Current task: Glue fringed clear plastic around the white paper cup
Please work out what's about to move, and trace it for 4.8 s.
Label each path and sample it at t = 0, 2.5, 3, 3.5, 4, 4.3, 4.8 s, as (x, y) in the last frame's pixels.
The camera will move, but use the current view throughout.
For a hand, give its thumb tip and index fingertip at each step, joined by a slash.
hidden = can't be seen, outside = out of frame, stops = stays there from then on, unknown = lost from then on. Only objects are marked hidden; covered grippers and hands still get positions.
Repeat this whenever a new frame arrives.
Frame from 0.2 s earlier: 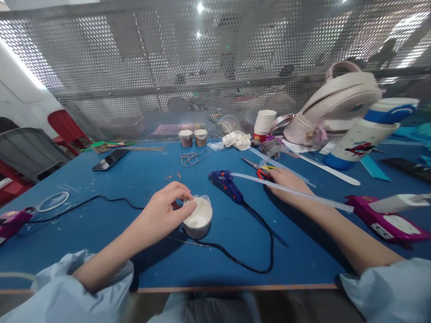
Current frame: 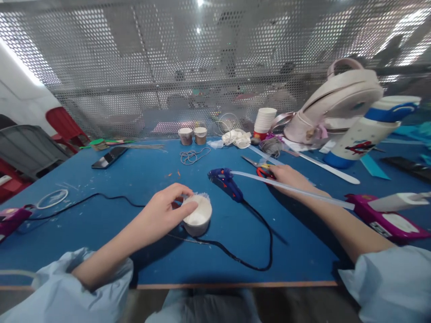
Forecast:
white paper cup with clear plastic fringe: (197, 214) (179, 191) (185, 190) (181, 200) (185, 203) stops
scissors with red and yellow handles: hidden hidden (220, 209) (203, 201) (204, 190) stops
left hand: (195, 202)/(195, 198) (177, 189)/(182, 186) (180, 203)/(182, 165) (182, 208)/(175, 180) (189, 215)/(178, 180) (181, 195)/(188, 187) (178, 190)/(185, 190)

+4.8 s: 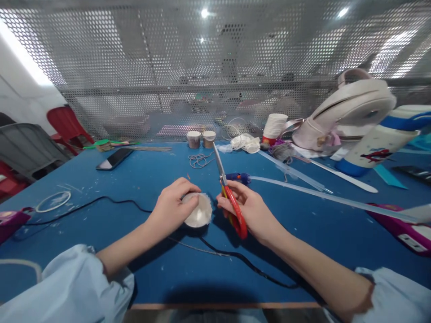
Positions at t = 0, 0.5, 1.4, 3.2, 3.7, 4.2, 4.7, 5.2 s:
white paper cup with clear plastic fringe: (199, 211) (199, 214) (203, 213) (209, 223) (209, 226) stops
scissors with red and yellow handles: (228, 194) (221, 198) (223, 198) (271, 291) (259, 284) (255, 291) (261, 288) (254, 287)
left hand: (194, 195)/(201, 196) (192, 198)/(205, 192) (201, 207)/(206, 208) (209, 221)/(210, 229) (215, 228)/(214, 238) (214, 231)/(211, 241) (215, 236)/(214, 241) (217, 239)/(217, 243)
right hand: (213, 202)/(219, 185) (207, 208)/(212, 189) (209, 208)/(215, 187) (265, 288)/(271, 321) (252, 285)/outside (243, 285)/outside (246, 282)/outside (232, 283)/outside

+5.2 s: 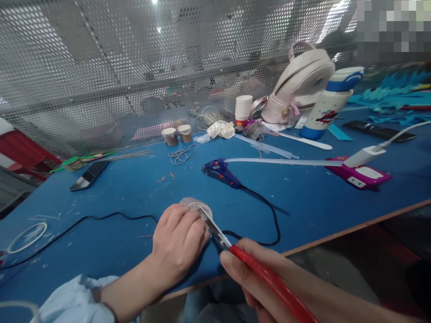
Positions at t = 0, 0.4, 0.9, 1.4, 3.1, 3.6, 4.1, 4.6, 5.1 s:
white paper cup with clear plastic fringe: (197, 216) (197, 216) (197, 216) (197, 217) (186, 194) stops
scissors with red and yellow handles: (236, 253) (239, 250) (246, 250) (242, 243) hidden hidden hidden (255, 163) (255, 163)
left hand: (204, 224)/(204, 228) (205, 224)/(204, 229) (203, 223)/(202, 228) (204, 225)/(204, 230) (187, 133)/(186, 135) (166, 142)/(167, 144) (162, 170)/(162, 171) (192, 205)/(184, 175) (194, 203)/(178, 178)
right hand: (215, 256)/(237, 285) (234, 279)/(236, 309) (229, 242)/(249, 281) (223, 232)/(230, 260) unknown

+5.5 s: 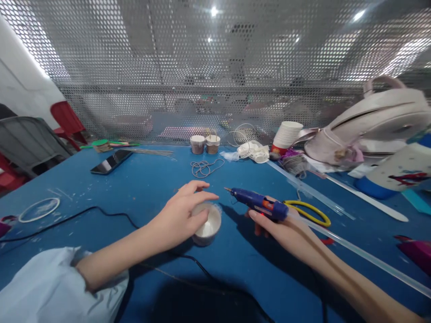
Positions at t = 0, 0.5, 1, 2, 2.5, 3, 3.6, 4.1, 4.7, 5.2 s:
white paper cup with clear plastic fringe: (206, 223) (208, 232) (207, 232) (214, 225) (211, 227) (211, 227) (209, 226) (212, 235) (209, 239) (215, 244)
blue hot glue gun with glue stick: (261, 205) (261, 206) (254, 213) (266, 235) (265, 230) (264, 213) (264, 197) (246, 219) (267, 217) (251, 220)
left hand: (205, 209)/(218, 201) (207, 219)/(211, 224) (207, 221)/(213, 227) (223, 240)/(214, 241) (225, 247)/(214, 256) (201, 227)/(211, 231) (208, 203)/(214, 198) (211, 216)/(215, 219) (205, 217)/(211, 215) (211, 220)/(211, 221)
right hand: (248, 210)/(254, 218) (248, 212)/(249, 215) (241, 220)/(243, 240) (235, 246)/(237, 236) (236, 235)/(237, 253) unknown

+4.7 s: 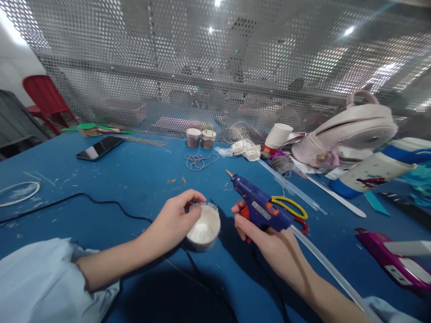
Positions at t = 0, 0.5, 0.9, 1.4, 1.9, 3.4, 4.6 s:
white paper cup with clear plastic fringe: (203, 227) (208, 232) (211, 232) (212, 233) (213, 232) (213, 231) (217, 237)
blue hot glue gun with glue stick: (260, 206) (245, 209) (245, 215) (246, 216) (257, 214) (290, 250) (258, 262)
left hand: (200, 207)/(206, 205) (206, 210)/(206, 211) (210, 210)/(206, 210) (220, 245)/(224, 228) (216, 246)/(212, 226) (216, 243)/(221, 226) (224, 246)/(224, 233)
right hand: (234, 213)/(234, 209) (228, 216)/(228, 209) (229, 219)/(231, 216) (229, 222)/(232, 216) (239, 220)/(239, 213) (269, 253)/(273, 261) (266, 264)/(268, 278)

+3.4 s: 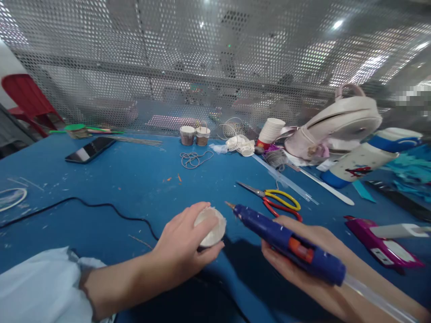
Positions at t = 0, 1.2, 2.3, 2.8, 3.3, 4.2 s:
blue hot glue gun with glue stick: (283, 240) (254, 254) (282, 250) (278, 205) (264, 202) (259, 205)
left hand: (213, 238)/(217, 222) (221, 242)/(221, 228) (223, 244)/(219, 229) (209, 220)/(215, 217) (209, 213)/(216, 218) (207, 211)/(212, 217)
right hand: (264, 245)/(268, 252) (261, 256)/(263, 268) (267, 255)/(279, 270) (258, 208)/(258, 223) (247, 205)/(247, 221) (243, 210)/(244, 226)

